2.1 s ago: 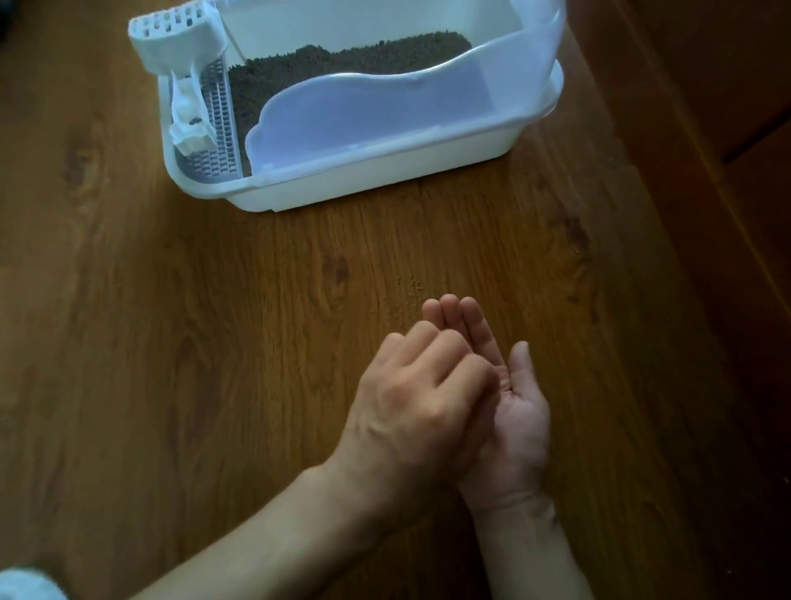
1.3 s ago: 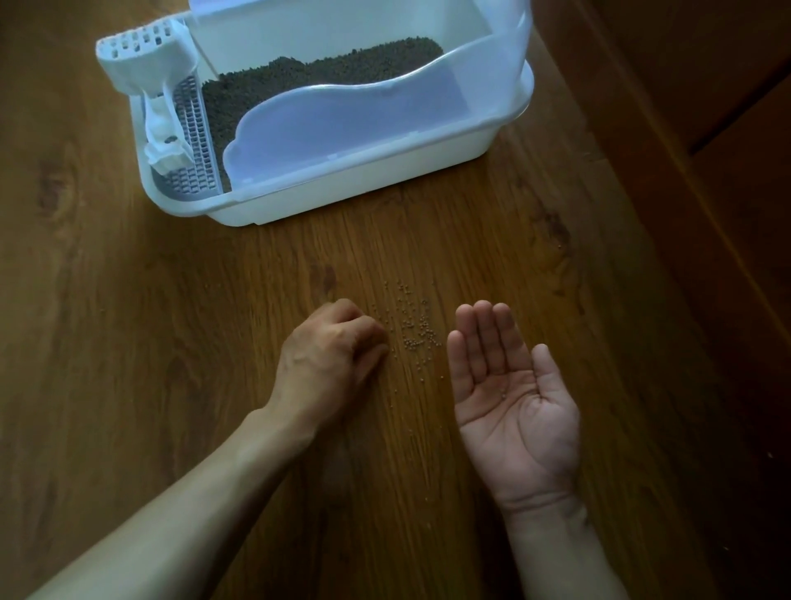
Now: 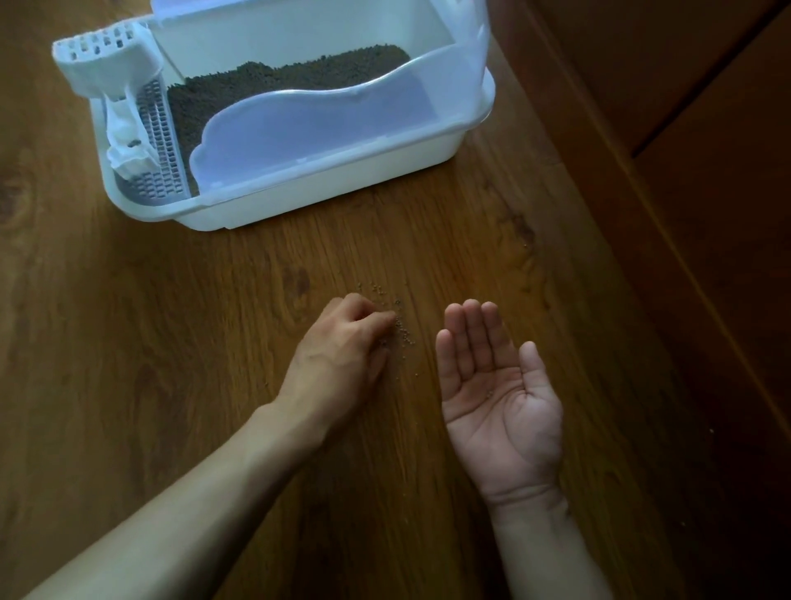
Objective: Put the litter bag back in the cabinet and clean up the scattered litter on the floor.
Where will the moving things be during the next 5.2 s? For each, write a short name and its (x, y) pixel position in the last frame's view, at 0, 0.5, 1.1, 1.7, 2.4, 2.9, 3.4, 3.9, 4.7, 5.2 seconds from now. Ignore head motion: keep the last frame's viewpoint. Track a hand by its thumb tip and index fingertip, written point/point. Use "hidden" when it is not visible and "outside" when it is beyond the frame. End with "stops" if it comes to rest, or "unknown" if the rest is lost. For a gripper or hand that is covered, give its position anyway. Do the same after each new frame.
small heap of gray litter granules: (400, 332) (399, 332) (469, 387) (506, 389) (509, 393) (510, 398) (512, 399) (515, 400) (501, 402) (495, 405)
left hand: (389, 341)/(398, 304) (388, 337)/(386, 329) (439, 362)/(432, 360) (400, 346)/(400, 341) (407, 335)/(411, 327) (402, 325)/(405, 313) (500, 396)/(503, 391) (383, 348)/(389, 327) (388, 330)/(381, 323) (486, 383)/(473, 380)
right hand: (511, 342)/(455, 314) (523, 328)/(462, 302) (504, 329)/(437, 310) (530, 330)/(470, 297) (536, 336)/(483, 304) (539, 340)/(484, 311) (505, 347)/(451, 319) (525, 349)/(477, 316) (512, 351)/(460, 318) (503, 355)/(455, 327)

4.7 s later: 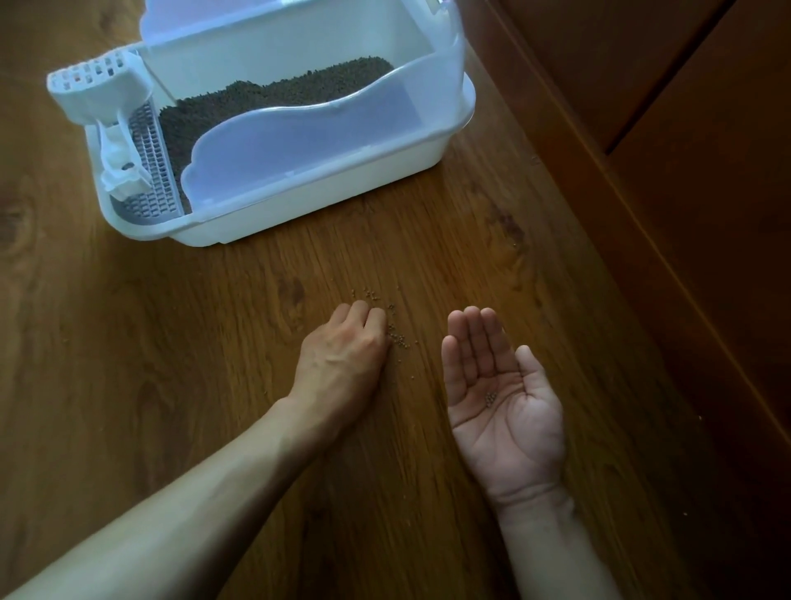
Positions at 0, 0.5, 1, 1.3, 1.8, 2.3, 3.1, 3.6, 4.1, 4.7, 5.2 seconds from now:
small heap of gray litter granules: (491, 400) (484, 401) (478, 403) (481, 406) (486, 413) (477, 417) (475, 422) (485, 419) (495, 416) (490, 421) (491, 426)
left hand: (383, 334)/(376, 328) (474, 381)/(462, 379) (389, 352)/(392, 352) (359, 358)/(354, 343) (367, 351)/(365, 350) (372, 364)/(368, 357) (373, 366)/(364, 360) (472, 403)/(466, 392) (389, 350)/(386, 343) (379, 347)/(373, 342) (388, 341)/(378, 329)
right hand: (505, 350)/(451, 320) (496, 353)/(447, 328) (490, 352)/(437, 327) (488, 357)/(434, 330) (500, 362)/(451, 335) (493, 367)/(443, 341) (496, 367)/(447, 342) (495, 364)/(449, 343) (504, 368)/(454, 340) (504, 370)/(459, 343) (506, 373)/(462, 345)

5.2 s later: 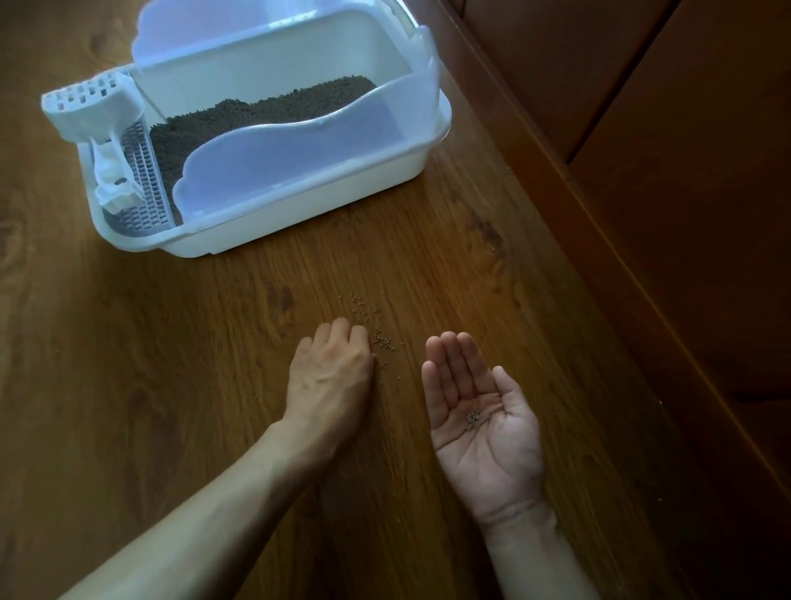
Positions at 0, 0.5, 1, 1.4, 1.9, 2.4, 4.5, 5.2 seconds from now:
small heap of gray litter granules: (473, 421) (465, 415) (481, 418) (489, 424) (484, 422) (488, 425) (502, 424) (508, 434)
left hand: (374, 344)/(365, 333) (451, 388)/(448, 384) (372, 344)/(374, 344) (365, 361)/(364, 357) (371, 330)/(366, 331) (403, 343)/(399, 345) (437, 367)/(443, 360) (348, 367)/(345, 364)
right hand: (487, 370)/(444, 344) (482, 363)/(437, 342) (492, 371)/(444, 345) (500, 372)/(454, 345) (498, 372)/(457, 347) (499, 376)/(456, 350) (517, 372)/(480, 342) (526, 376)/(484, 348)

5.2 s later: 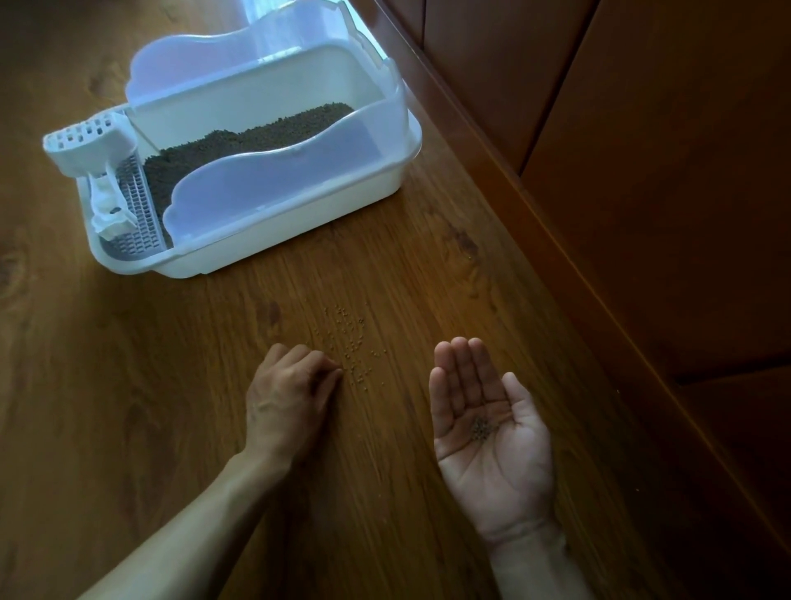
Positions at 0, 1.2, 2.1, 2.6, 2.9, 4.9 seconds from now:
left hand: (333, 375)/(331, 373) (346, 329)/(347, 312) (351, 301)/(345, 298) (466, 418)/(460, 417) (377, 357)/(380, 358) (361, 357)/(363, 356)
right hand: (498, 374)/(454, 349) (487, 375)/(433, 349) (481, 378)/(431, 354) (471, 374)/(429, 354) (487, 380)/(437, 356) (498, 386)/(450, 358)

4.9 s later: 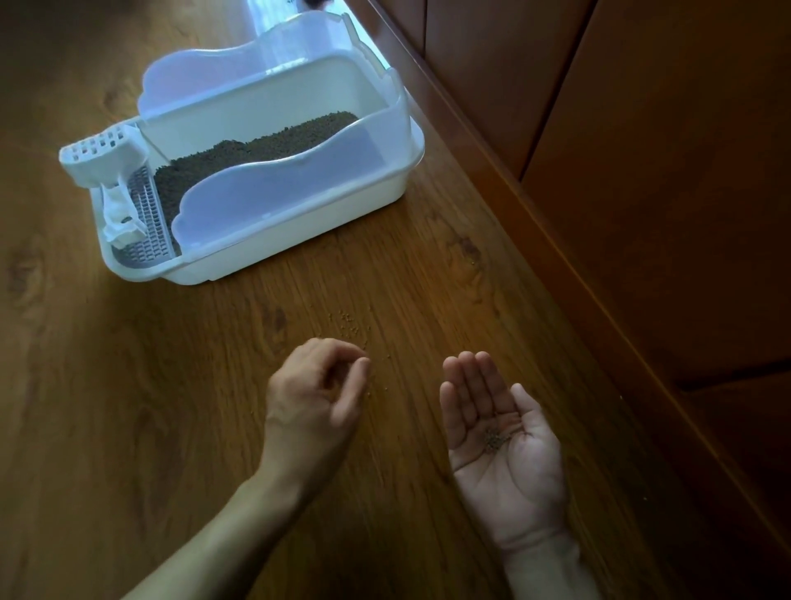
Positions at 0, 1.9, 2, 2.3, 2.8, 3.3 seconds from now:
small heap of gray litter granules: (493, 439) (481, 436) (483, 436) (482, 436) (482, 440) (470, 430)
left hand: (363, 363)/(365, 362) (392, 381)/(394, 394) (355, 377)/(358, 378) (352, 387)/(349, 359) (357, 368)/(351, 365) (456, 395)/(454, 394)
right hand: (501, 392)/(452, 364) (490, 351)/(434, 325) (493, 391)/(438, 365) (484, 380)/(433, 355) (486, 387)/(439, 362) (483, 376)/(442, 357)

